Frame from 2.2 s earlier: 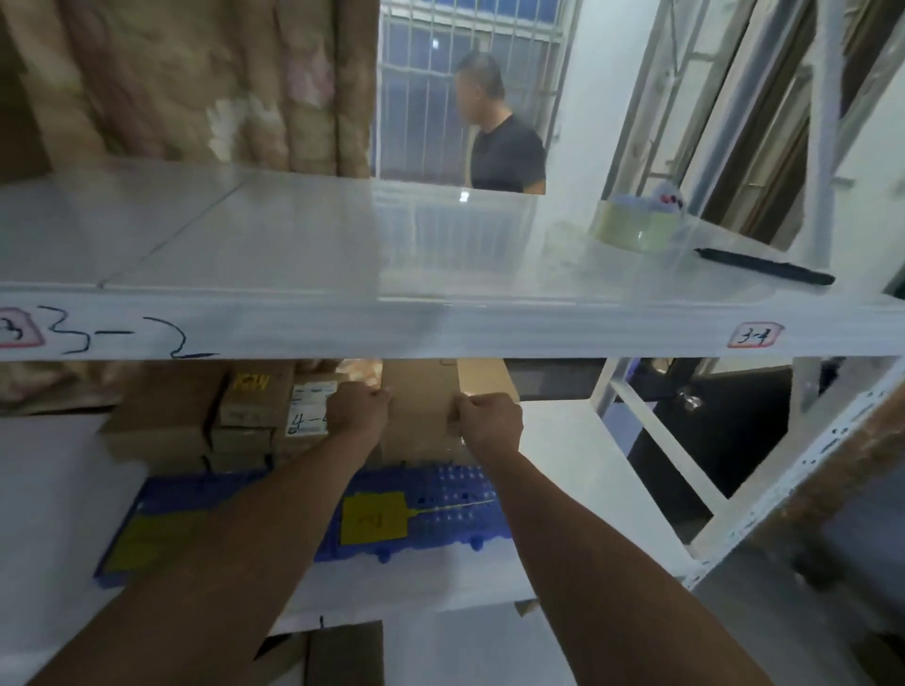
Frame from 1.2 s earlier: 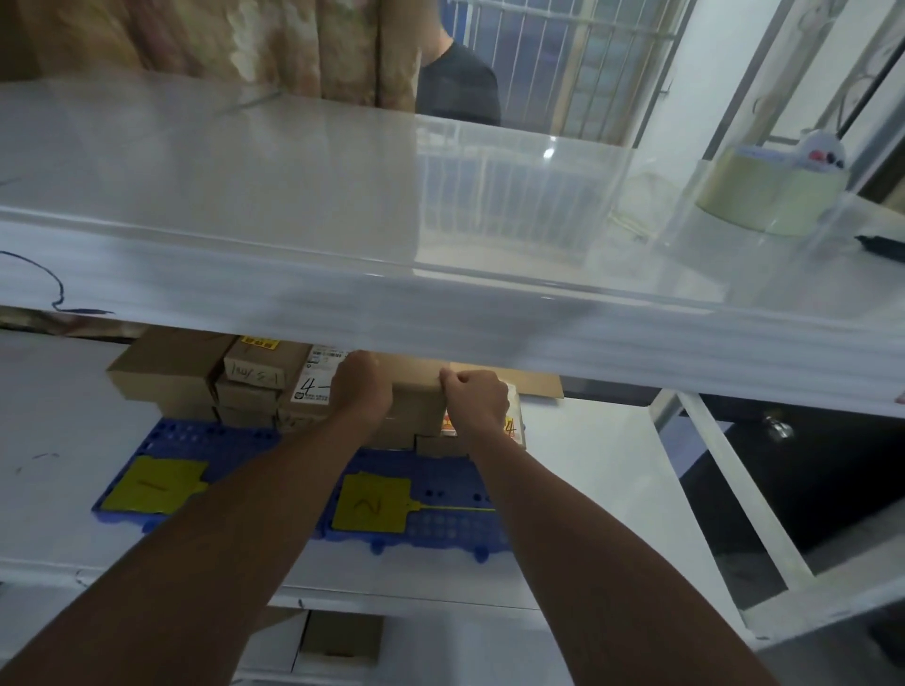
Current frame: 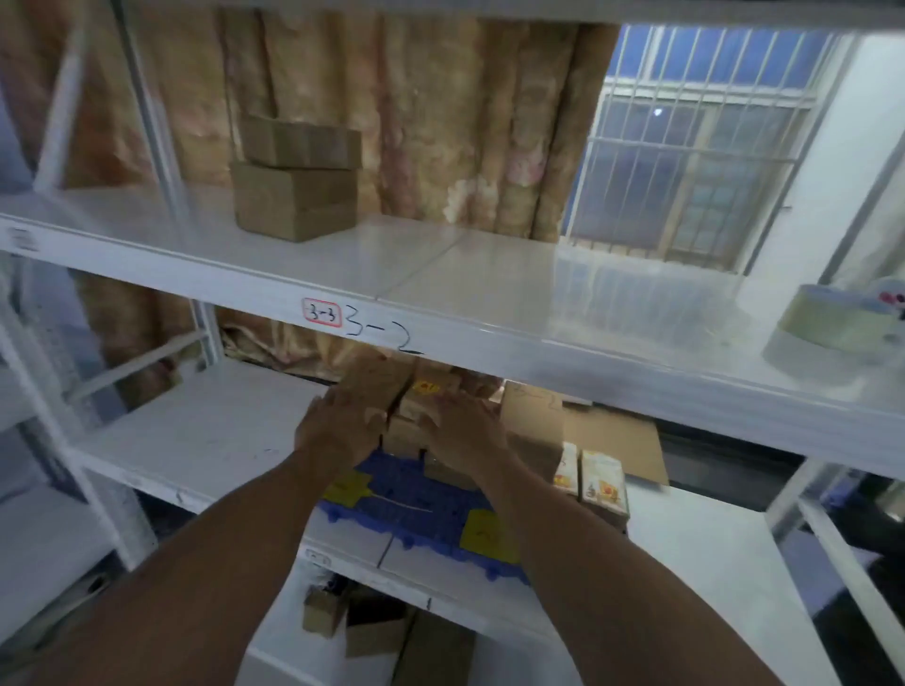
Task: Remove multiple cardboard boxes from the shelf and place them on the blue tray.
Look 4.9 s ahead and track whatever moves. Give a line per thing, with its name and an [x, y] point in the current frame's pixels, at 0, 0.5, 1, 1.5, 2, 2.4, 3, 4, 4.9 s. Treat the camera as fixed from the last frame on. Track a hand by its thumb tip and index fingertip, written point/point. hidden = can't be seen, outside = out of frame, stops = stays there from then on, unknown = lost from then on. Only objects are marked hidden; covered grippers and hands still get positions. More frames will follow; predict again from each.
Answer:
small cardboard box with white label marked 4-2: [300, 144] [300, 144] [300, 144] [300, 144] [300, 144] [300, 144] [300, 144] [274, 149] [348, 188]
left hand: [385, 409]/[365, 388] outside unknown
right hand: [421, 414]/[432, 402] outside outside unknown

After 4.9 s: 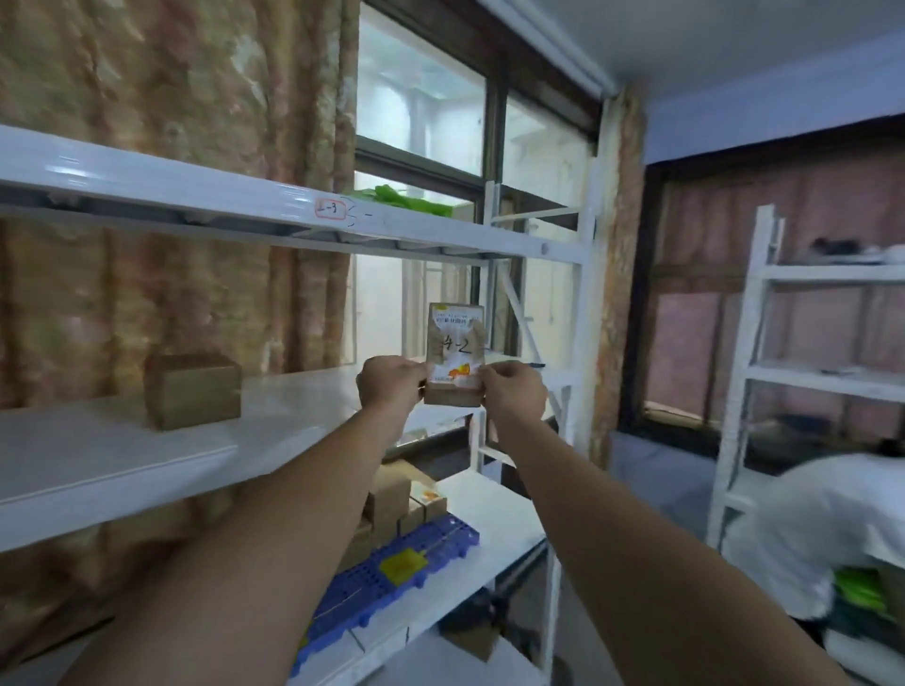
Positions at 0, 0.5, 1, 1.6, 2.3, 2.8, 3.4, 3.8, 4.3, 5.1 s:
small cardboard box with white label marked 4-2: [455, 355] [658, 388] [699, 414] [588, 444] [448, 456] [426, 472] [414, 473] [412, 472] [419, 464] hidden
left hand: [432, 367]/[425, 374] [631, 391]/[626, 401] [674, 418]/[671, 424] [575, 446]/[568, 450] [435, 463]/[431, 463] [434, 493]/[421, 485] [431, 493]/[413, 476] [434, 490]/[416, 477] [409, 478]/[388, 473] unknown
right hand: [487, 366]/[483, 370] [694, 400]/[682, 408] [734, 423]/[725, 425] [604, 447]/[605, 451] [463, 459]/[459, 463] [441, 478]/[437, 484] [430, 481]/[426, 486] [431, 481]/[423, 483] [421, 474]/[412, 478] outside

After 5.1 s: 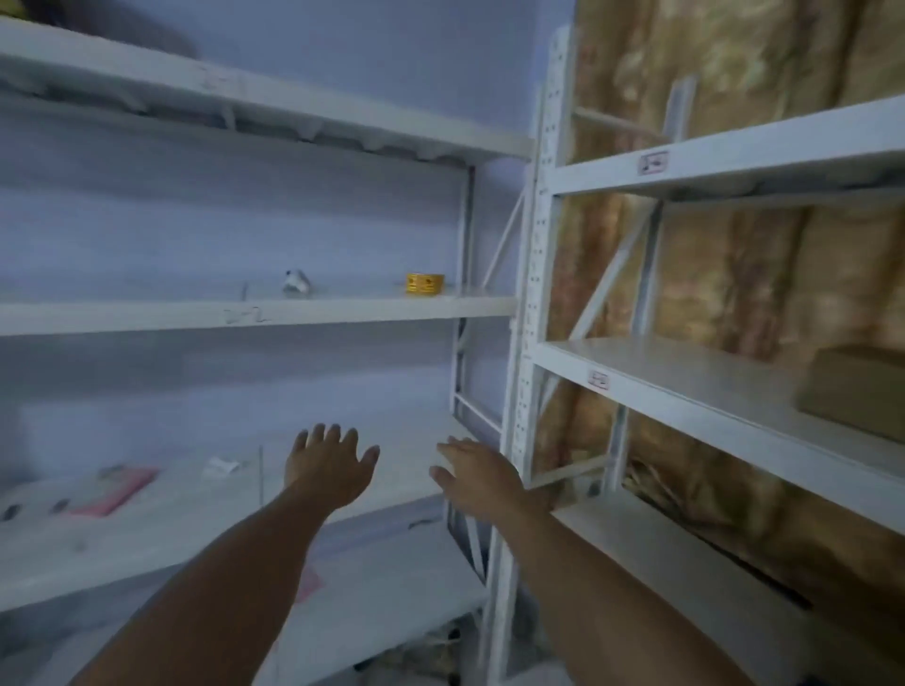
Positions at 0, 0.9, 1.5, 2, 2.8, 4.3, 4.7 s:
cardboard box marked 2-2: [855, 390] [855, 390] [855, 390] [855, 390] [888, 385] hidden hidden
left hand: [375, 446]/[352, 435] [291, 317]/[273, 303] [435, 302]/[431, 290] [652, 334]/[657, 320] [827, 354]/[833, 375] unknown
right hand: [433, 464]/[442, 440] [312, 319]/[323, 302] [437, 306]/[445, 293] [690, 331]/[726, 326] [868, 380]/outside unknown

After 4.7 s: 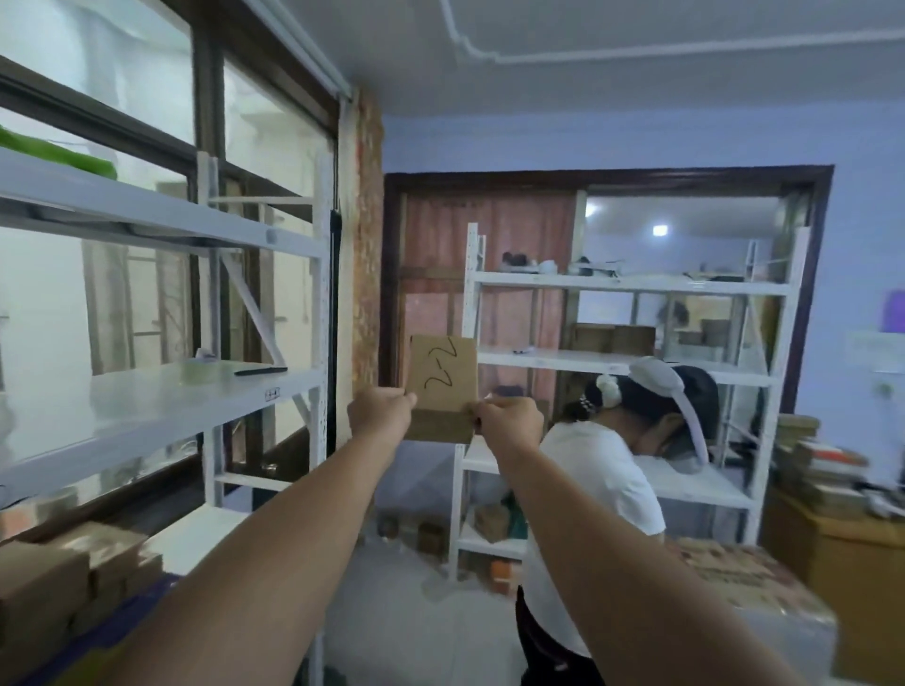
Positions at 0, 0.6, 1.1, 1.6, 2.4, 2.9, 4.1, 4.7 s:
cardboard box marked 2-2: [441, 388] [435, 421] [312, 470] [117, 517] [80, 532] [129, 518] [107, 539] [101, 532]
left hand: [411, 394]/[414, 397] [412, 420]/[412, 425] [288, 468]/[282, 481] [85, 524]/[74, 541] [13, 539]/[29, 537] [85, 521]/[101, 518] [66, 530]/[78, 538] outside
right hand: [475, 408]/[472, 414] [459, 425]/[460, 433] [338, 464]/[343, 469] [153, 500]/[153, 510] [126, 489]/[120, 496] [152, 488]/[158, 494] [134, 501]/[132, 508] [158, 502]/[149, 532]

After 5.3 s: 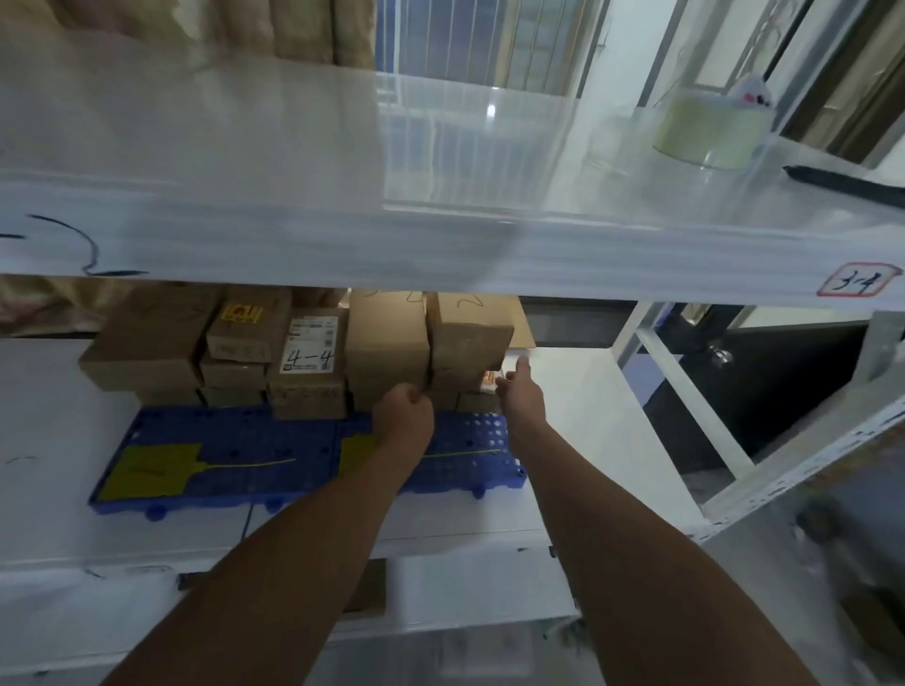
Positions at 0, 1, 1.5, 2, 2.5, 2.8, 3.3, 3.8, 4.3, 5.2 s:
cardboard box with white label marked 4-4: [308, 355] [308, 355] [308, 355] [308, 355] [308, 355] [308, 355] [308, 355] [296, 351] [284, 356] [225, 345]
left hand: [416, 395]/[418, 393] [446, 402]/[440, 389] [392, 411]/[393, 411] [365, 421]/[361, 411] [278, 426]/[294, 420] [117, 419]/[138, 433] [80, 351]/[94, 363] [113, 349]/[123, 355] [109, 356]/[119, 359] [120, 350]/[122, 352]
right hand: [521, 355]/[499, 375] [502, 344]/[480, 363] [522, 347]/[507, 366] [501, 367]/[490, 376] [500, 412]/[497, 424] [393, 440]/[387, 464] [292, 390]/[324, 400] [289, 384]/[324, 390] [300, 373]/[335, 384] [238, 338]/[288, 331]

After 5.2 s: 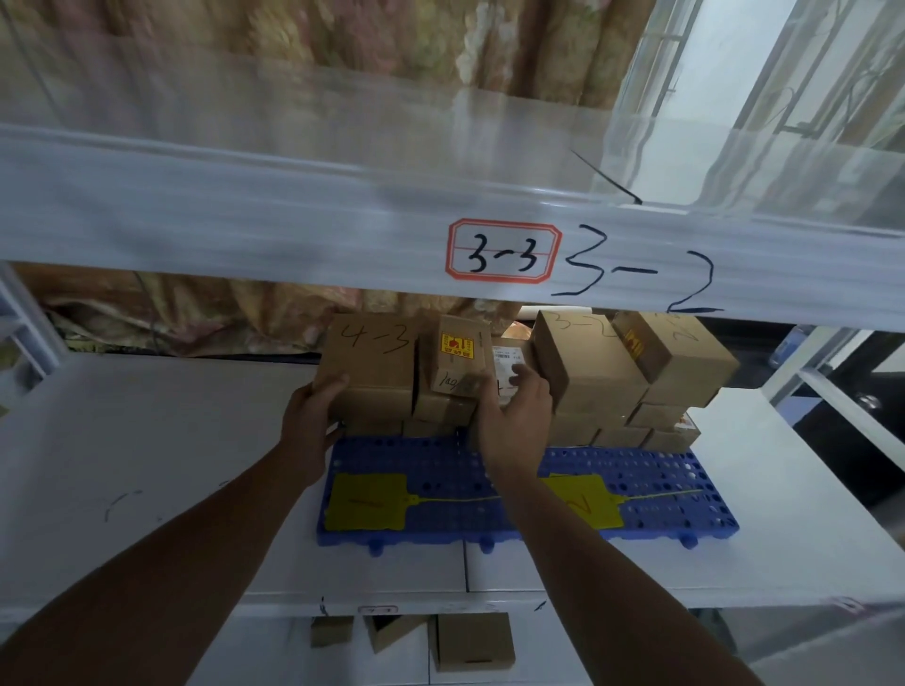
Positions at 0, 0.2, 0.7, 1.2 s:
right hand: [490, 370]/[518, 364] [471, 358]/[497, 353] [462, 360]/[482, 348] [461, 363]/[482, 346]

